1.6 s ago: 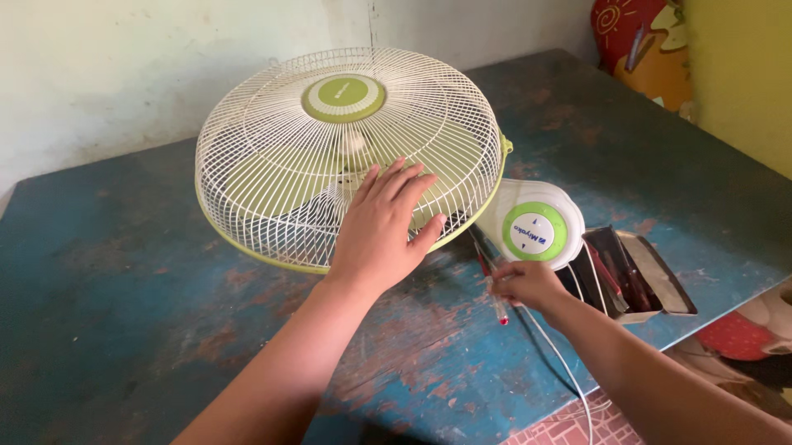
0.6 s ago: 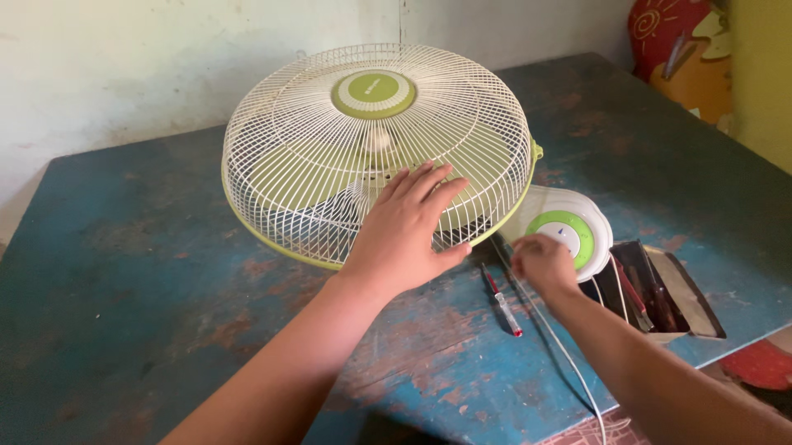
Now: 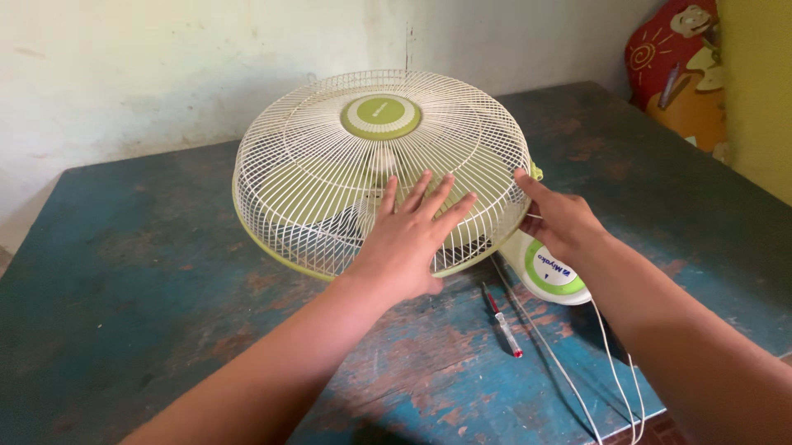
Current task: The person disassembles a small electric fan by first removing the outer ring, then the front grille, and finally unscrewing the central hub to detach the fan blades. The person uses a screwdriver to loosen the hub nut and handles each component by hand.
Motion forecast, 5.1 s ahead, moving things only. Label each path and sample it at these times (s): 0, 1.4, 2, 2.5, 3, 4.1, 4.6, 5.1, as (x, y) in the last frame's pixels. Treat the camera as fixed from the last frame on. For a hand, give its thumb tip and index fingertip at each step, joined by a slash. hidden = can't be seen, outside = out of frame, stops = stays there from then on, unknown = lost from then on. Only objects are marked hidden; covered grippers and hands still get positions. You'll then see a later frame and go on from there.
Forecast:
thin green plastic ring: (384, 185) (387, 187) (389, 186) (389, 184) (398, 199) (361, 148) (368, 160) (360, 140)
left hand: (439, 295)/(472, 194) (471, 242)/(463, 178) (481, 226)/(461, 151) (478, 227)/(460, 154) (477, 225)/(459, 152) (471, 223)/(447, 144) (467, 216)/(439, 142) (463, 192)/(433, 136)
right hand: (520, 173)/(516, 190) (524, 192)/(521, 200) (519, 137)/(508, 154) (522, 141)/(527, 153) (526, 145)/(525, 154) (527, 119)/(513, 128) (529, 117)/(514, 126) (537, 116)/(520, 126)

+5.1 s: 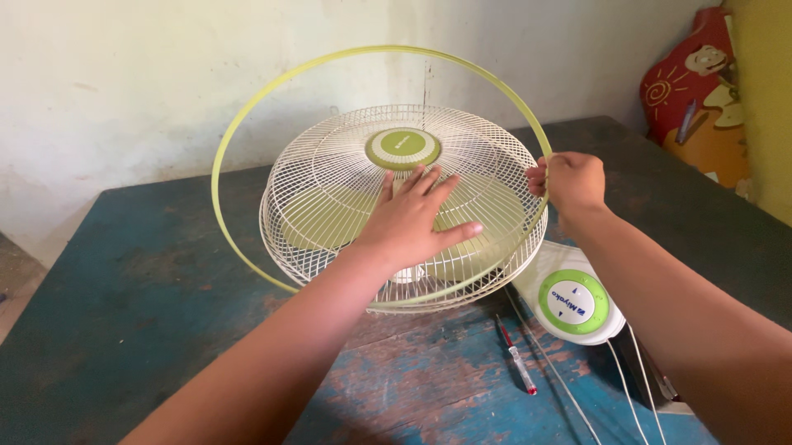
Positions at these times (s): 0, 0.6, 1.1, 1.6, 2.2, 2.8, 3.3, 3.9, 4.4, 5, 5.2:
thin green plastic ring: (381, 177) (400, 188) (425, 204) (398, 228) (369, 271) (361, 321) (272, 376) (55, 390) (10, 382) (53, 366) (75, 366)
left hand: (482, 231)/(452, 173) (425, 195)/(403, 153) (281, 194)/(267, 154) (204, 227)/(185, 189) (151, 249)/(146, 222) (107, 315)/(97, 284) (1, 390)/outside outside outside outside outside
right hand: (555, 156)/(539, 164) (588, 160)/(571, 168) (622, 170)/(603, 175) (622, 208)/(602, 210) (608, 247)/(588, 244) (612, 270)/(592, 268) (559, 301)/(541, 294) (339, 302)/(344, 295) (247, 324)/(268, 310) (237, 321)/(254, 292) (249, 325)/(259, 287)

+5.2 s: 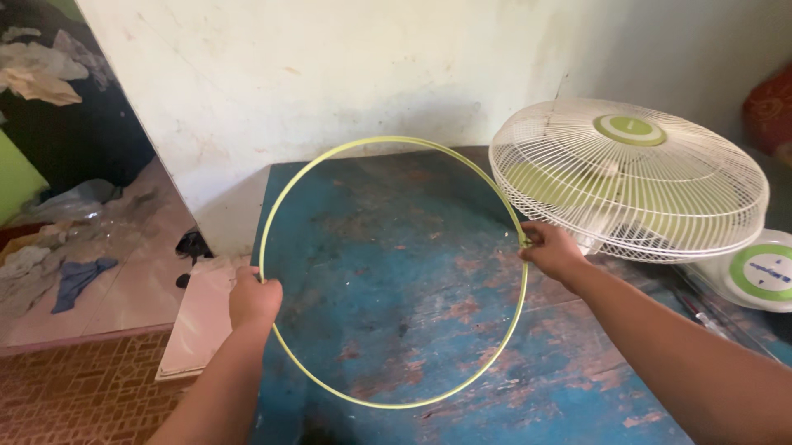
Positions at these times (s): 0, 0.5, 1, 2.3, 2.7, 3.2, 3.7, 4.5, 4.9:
thin green plastic ring: (392, 272) (414, 286) (428, 294) (424, 286) stops
white front fan grille with green center: (629, 164) (629, 164) (629, 164) (629, 164) (629, 164) (606, 167) stops
left hand: (269, 283)/(254, 270) (296, 275)/(287, 263) (323, 276)/(313, 265) (432, 204)/(423, 182) (524, 200)/(518, 175) (561, 187)/(524, 160) (565, 185)/(502, 181) (561, 170)/(496, 183) (559, 169)/(500, 186)
right hand: (521, 255)/(521, 228) (531, 279)/(529, 250) (543, 291)/(539, 262) (605, 238)/(595, 222) (700, 233)/(695, 213) (763, 227)/(782, 216) (745, 240)/(760, 244) (754, 219)/(752, 234) (753, 199)/(761, 232)

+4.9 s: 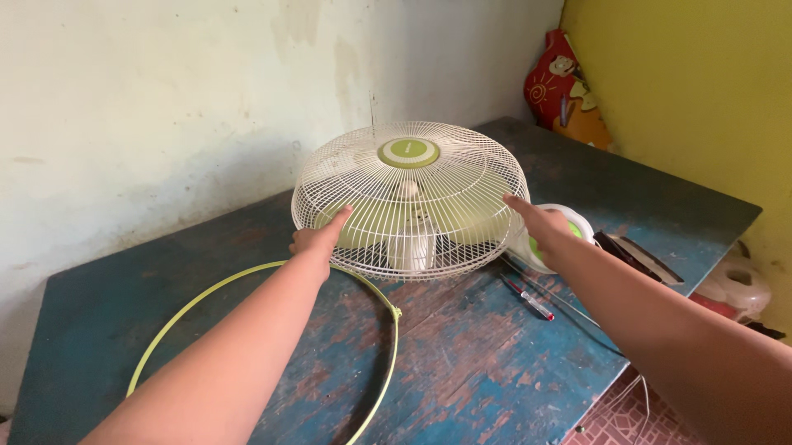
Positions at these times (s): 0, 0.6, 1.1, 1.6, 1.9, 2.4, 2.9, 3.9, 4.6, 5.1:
white front fan grille with green center: (411, 184) (411, 183) (410, 184) (409, 188) (406, 189) (408, 172) (409, 175) (418, 196) (386, 215) (347, 228)
left hand: (351, 210)/(309, 237) (351, 210)/(314, 235) (346, 210)/(311, 221) (338, 215)/(298, 218) (334, 220)/(297, 220) (312, 206)/(277, 213) (316, 213)/(278, 236) (344, 242)/(256, 258) (305, 271)/(213, 282) (259, 297)/(158, 307)
right hand: (507, 198)/(527, 220) (494, 196)/(512, 215) (491, 198)/(523, 205) (489, 205)/(520, 205) (491, 212)/(519, 206) (498, 219)/(528, 208) (513, 250)/(541, 225) (505, 239)/(567, 209) (555, 224)/(531, 231) (497, 232)/(498, 240)

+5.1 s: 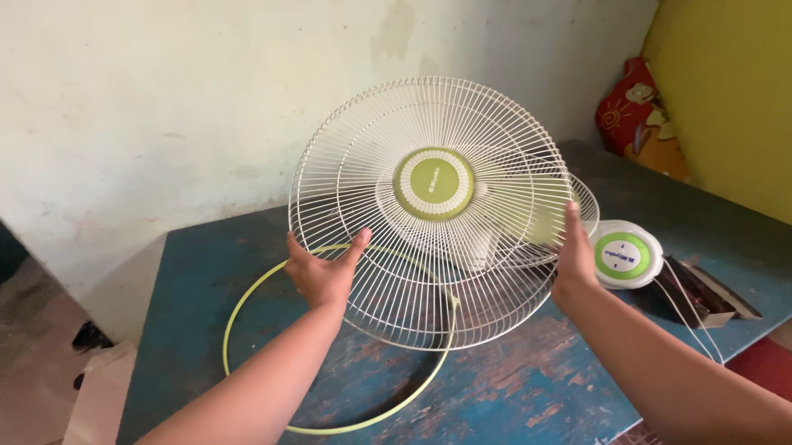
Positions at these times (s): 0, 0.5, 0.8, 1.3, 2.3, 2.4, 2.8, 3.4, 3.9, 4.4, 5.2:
white front fan grille with green center: (432, 200) (376, 211) (353, 224) (322, 238) (307, 299) (316, 303) (349, 310) (355, 318) (358, 322) (349, 318) (349, 318)
left hand: (367, 235)/(288, 236) (307, 260)/(230, 266) (281, 274)/(213, 279) (249, 293)/(169, 310) (236, 340)/(160, 367) (249, 336)/(170, 365) (286, 329)/(215, 349) (297, 328)/(232, 345) (300, 328)/(245, 345) (306, 318)/(261, 312) (474, 254)/(467, 225)
right hand: (569, 211)/(566, 225) (446, 260)/(510, 196) (421, 271)/(480, 203) (390, 282)/(445, 211) (376, 321)/(410, 255) (385, 324)/(419, 262) (411, 331)/(450, 277) (412, 334)/(452, 288) (414, 335)/(453, 297) (427, 327)/(462, 287) (549, 253)/(544, 239)

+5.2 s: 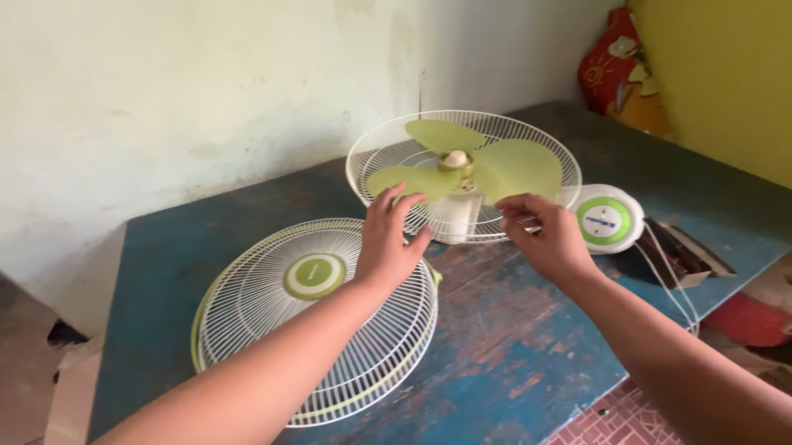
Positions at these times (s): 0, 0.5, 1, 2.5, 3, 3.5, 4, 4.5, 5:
white fan body with green blades: (458, 172) (458, 172) (473, 166) (459, 169) (459, 173) (457, 166) (452, 175) (456, 180) (461, 180)
left hand: (428, 228)/(420, 197) (528, 236)/(511, 203) (537, 234)/(524, 228) (537, 237)/(552, 221) (532, 241)/(562, 222) (524, 241)/(549, 217) (524, 255)/(546, 231) (528, 271)/(529, 236) (486, 284)/(492, 272)
right hand: (507, 222)/(502, 207) (571, 214)/(592, 186) (569, 202)/(554, 215) (598, 218)/(599, 224) (606, 204)/(608, 209) (601, 196)/(604, 205) (588, 188)/(585, 201) (564, 209)/(560, 206) (566, 208)/(562, 206)

